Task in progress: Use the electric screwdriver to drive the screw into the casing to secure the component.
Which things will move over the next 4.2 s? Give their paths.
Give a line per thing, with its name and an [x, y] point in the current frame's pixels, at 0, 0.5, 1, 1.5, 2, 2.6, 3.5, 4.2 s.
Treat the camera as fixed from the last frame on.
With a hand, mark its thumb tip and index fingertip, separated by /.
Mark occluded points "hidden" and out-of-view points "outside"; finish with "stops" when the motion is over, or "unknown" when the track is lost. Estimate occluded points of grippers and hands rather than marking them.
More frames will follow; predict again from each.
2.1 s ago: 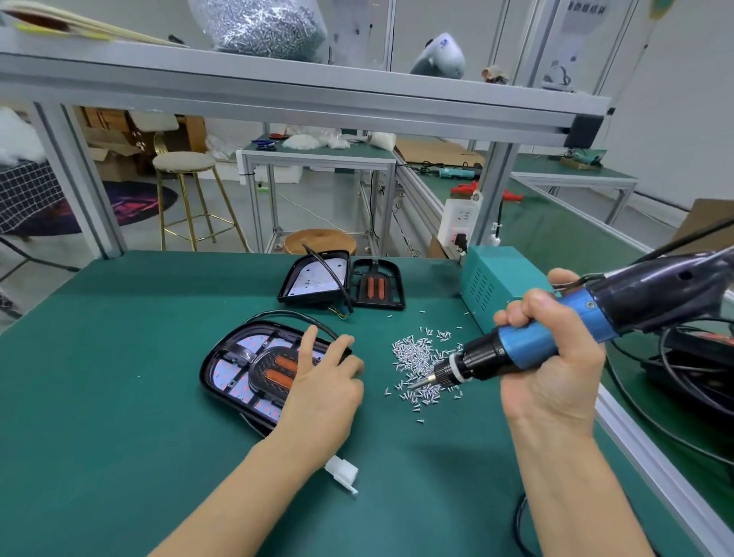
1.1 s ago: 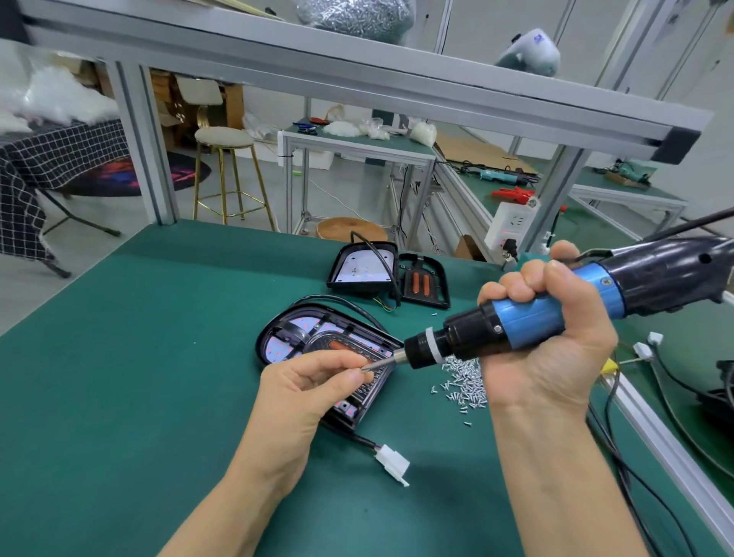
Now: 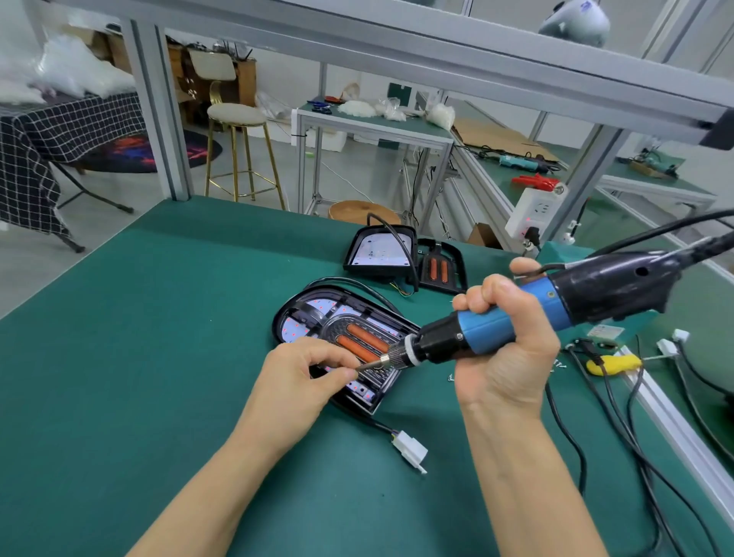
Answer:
blue and black electric screwdriver: [528, 312] [491, 312] [644, 304] [701, 328] [706, 333] [700, 318] [633, 282] [491, 255]
small silver screw: hidden hidden hidden hidden hidden hidden [401, 326] [317, 313]
left hand: [352, 370]/[361, 371] [361, 377]/[372, 382] [440, 366]/[447, 364] [463, 354]/[467, 358] [468, 354]/[481, 367] [443, 330]/[439, 318] [401, 334]/[410, 328] [317, 322]/[322, 313]
right hand: [483, 289]/[509, 266] [434, 301]/[460, 272] [584, 282]/[622, 259] [629, 302]/[670, 287] [629, 309]/[673, 293] [671, 277]/[710, 257] [615, 239]/[643, 215] [468, 221]/[490, 202]

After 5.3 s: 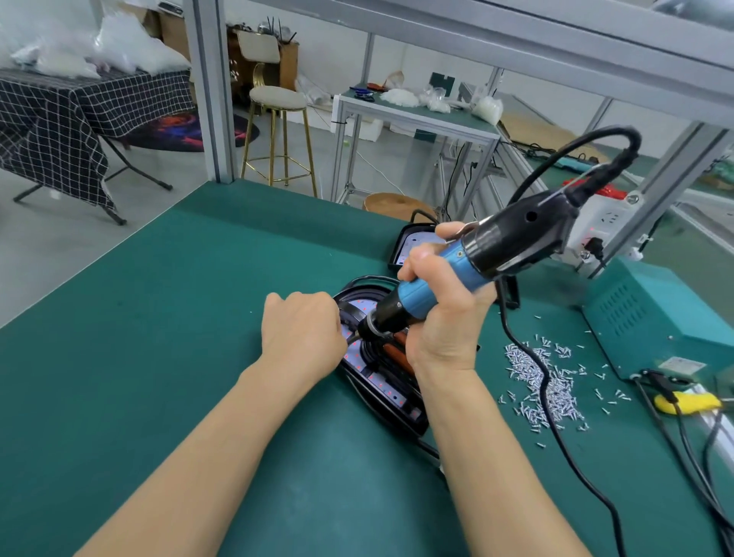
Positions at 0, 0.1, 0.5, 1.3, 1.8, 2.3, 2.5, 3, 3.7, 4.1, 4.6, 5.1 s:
blue and black electric screwdriver: [464, 264] [459, 262] [455, 267] outside outside outside outside outside outside outside outside [688, 298]
assembled black lamp with orange strips: [378, 358] [378, 358] [383, 360] [396, 348] stops
small silver screw: hidden hidden hidden hidden hidden hidden hidden [550, 394] [512, 362] [486, 353] [492, 338] [471, 324]
left hand: [317, 323]/[326, 331] [317, 323]/[325, 333] [332, 321]/[328, 329] [507, 333]/[510, 343] [502, 390]/[510, 392] [495, 396]/[509, 394] [512, 387]/[529, 381] [538, 377]/[558, 365] [510, 367]/[512, 357] [488, 358]/[489, 350] [488, 347]/[501, 343] [433, 319]/[440, 327]
right hand: [413, 252]/[437, 231] [403, 254]/[432, 231] [399, 259]/[427, 234] outside outside outside outside outside outside outside outside [646, 259]/[691, 241]

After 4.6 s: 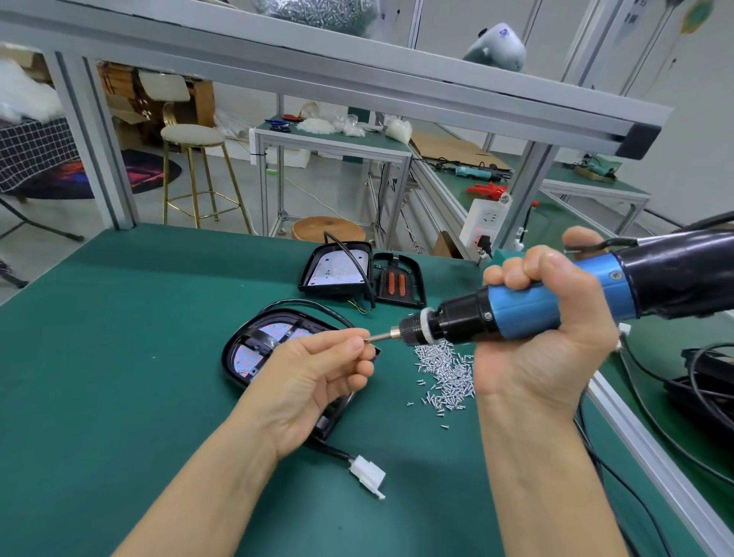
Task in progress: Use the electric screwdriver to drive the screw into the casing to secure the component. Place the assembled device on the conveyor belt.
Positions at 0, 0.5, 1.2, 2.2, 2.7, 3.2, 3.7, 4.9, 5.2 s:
blue and black electric screwdriver: [560, 299] [497, 280] [454, 290] [450, 287] [476, 240] [515, 352] [524, 386] [530, 385] [530, 385]
assembled black lamp with orange strips: [289, 356] [289, 356] [299, 372] [298, 371] [309, 368] [303, 366] [310, 359] [301, 359] [304, 361]
small silver screw: [366, 340] [348, 331] hidden hidden hidden hidden hidden hidden hidden
left hand: [362, 349]/[375, 343] [330, 332]/[334, 339] [352, 336]/[353, 348] [348, 331]/[341, 345] [285, 336]/[287, 320] [296, 396]/[240, 389] [305, 391]/[244, 376] [286, 388]/[272, 372] [292, 392]/[280, 375]
right hand: [528, 262]/[561, 239] [467, 254]/[494, 236] [411, 277]/[438, 255] [402, 279]/[424, 258] [428, 228]/[450, 232] [472, 322]/[498, 350] [485, 353]/[522, 373] [311, 347]/[337, 341] [311, 361]/[342, 340]

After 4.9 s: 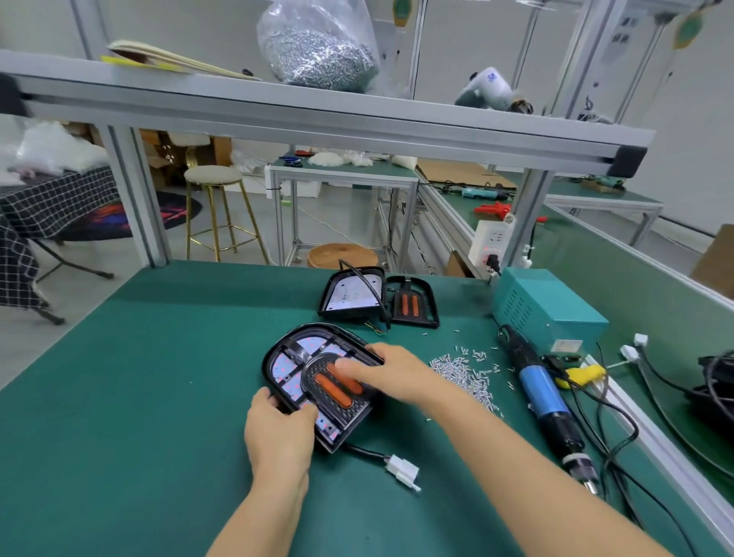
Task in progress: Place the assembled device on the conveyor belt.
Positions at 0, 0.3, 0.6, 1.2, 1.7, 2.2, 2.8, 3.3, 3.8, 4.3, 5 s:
assembled black lamp with orange strips: [323, 379] [326, 381] [327, 380] [321, 356] [434, 261] [469, 214] [555, 249] [641, 325] outside outside outside
left hand: [311, 406]/[298, 391] [317, 410]/[305, 394] [328, 424]/[310, 391] [314, 412]/[275, 366] [374, 296]/[375, 276] [489, 353]/[466, 323] [455, 320]/[462, 322] [571, 281]/[603, 293] outside outside outside
right hand: [332, 367]/[356, 361] [333, 380]/[360, 361] [334, 382]/[364, 360] [338, 349]/[332, 325] [467, 274]/[448, 256] [497, 226]/[481, 218] [627, 257]/[588, 241] [681, 336]/[662, 323] outside outside outside

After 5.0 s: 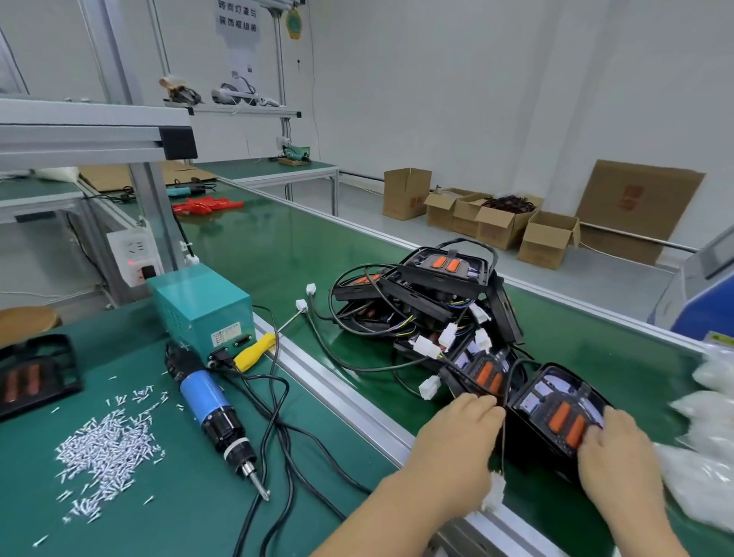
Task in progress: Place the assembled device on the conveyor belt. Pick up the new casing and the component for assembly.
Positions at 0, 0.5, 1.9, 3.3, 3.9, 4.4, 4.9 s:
assembled black lamp with orange strips: [560, 413] [577, 405] hidden hidden hidden hidden hidden
black cover with orange strips: [32, 377] [32, 377] [32, 377] outside outside outside outside
left hand: [471, 437]/[498, 392] [379, 452]/[415, 412] outside outside outside outside outside
right hand: [603, 448]/[600, 446] [513, 398]/[532, 376] outside outside outside outside outside

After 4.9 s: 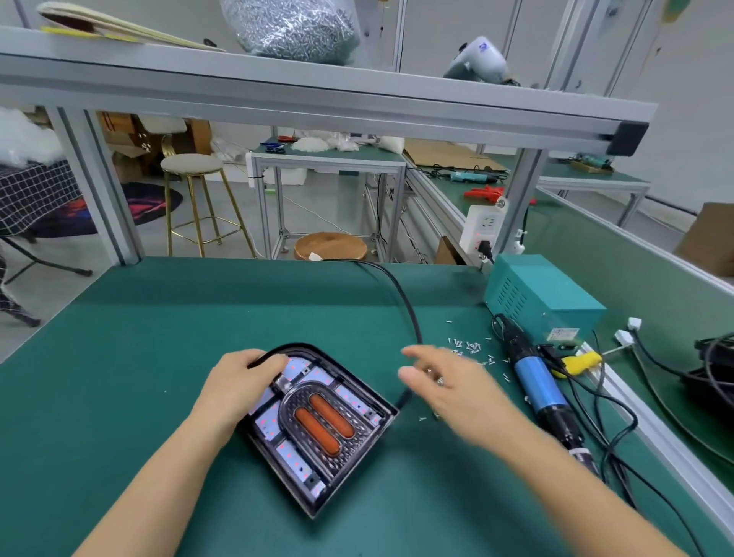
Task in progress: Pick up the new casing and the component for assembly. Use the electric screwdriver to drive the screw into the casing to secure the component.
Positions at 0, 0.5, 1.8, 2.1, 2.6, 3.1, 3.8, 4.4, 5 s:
blue and black electric screwdriver: [539, 386] [541, 387] [589, 351] [561, 329] [511, 339] [537, 323] [621, 320] [600, 301] [566, 280]
black casing with white board and cable: [315, 425] [319, 416] [328, 414] [328, 414] [318, 411] [315, 414] [303, 404] stops
black cover with orange strips: [319, 420] [322, 412] [330, 412] [330, 412] [323, 411] [318, 411] [312, 405] stops
small silver screw: hidden hidden hidden [540, 462] [525, 476] [489, 449] [512, 428] [454, 407] [383, 373]
left hand: [286, 356]/[274, 378] [274, 350]/[278, 376] [405, 275]/[402, 284] [367, 270]/[366, 281] [322, 254]/[323, 259] [373, 357]/[364, 356] [488, 451]/[491, 419] [453, 419]/[464, 424] [385, 388]/[394, 374]
right hand: [401, 368]/[396, 356] [526, 414]/[553, 409] [563, 338]/[542, 343] [530, 319]/[519, 317] [481, 328]/[473, 328] [506, 309]/[499, 304] [584, 289]/[595, 298] [572, 273]/[573, 278] [530, 248]/[545, 255]

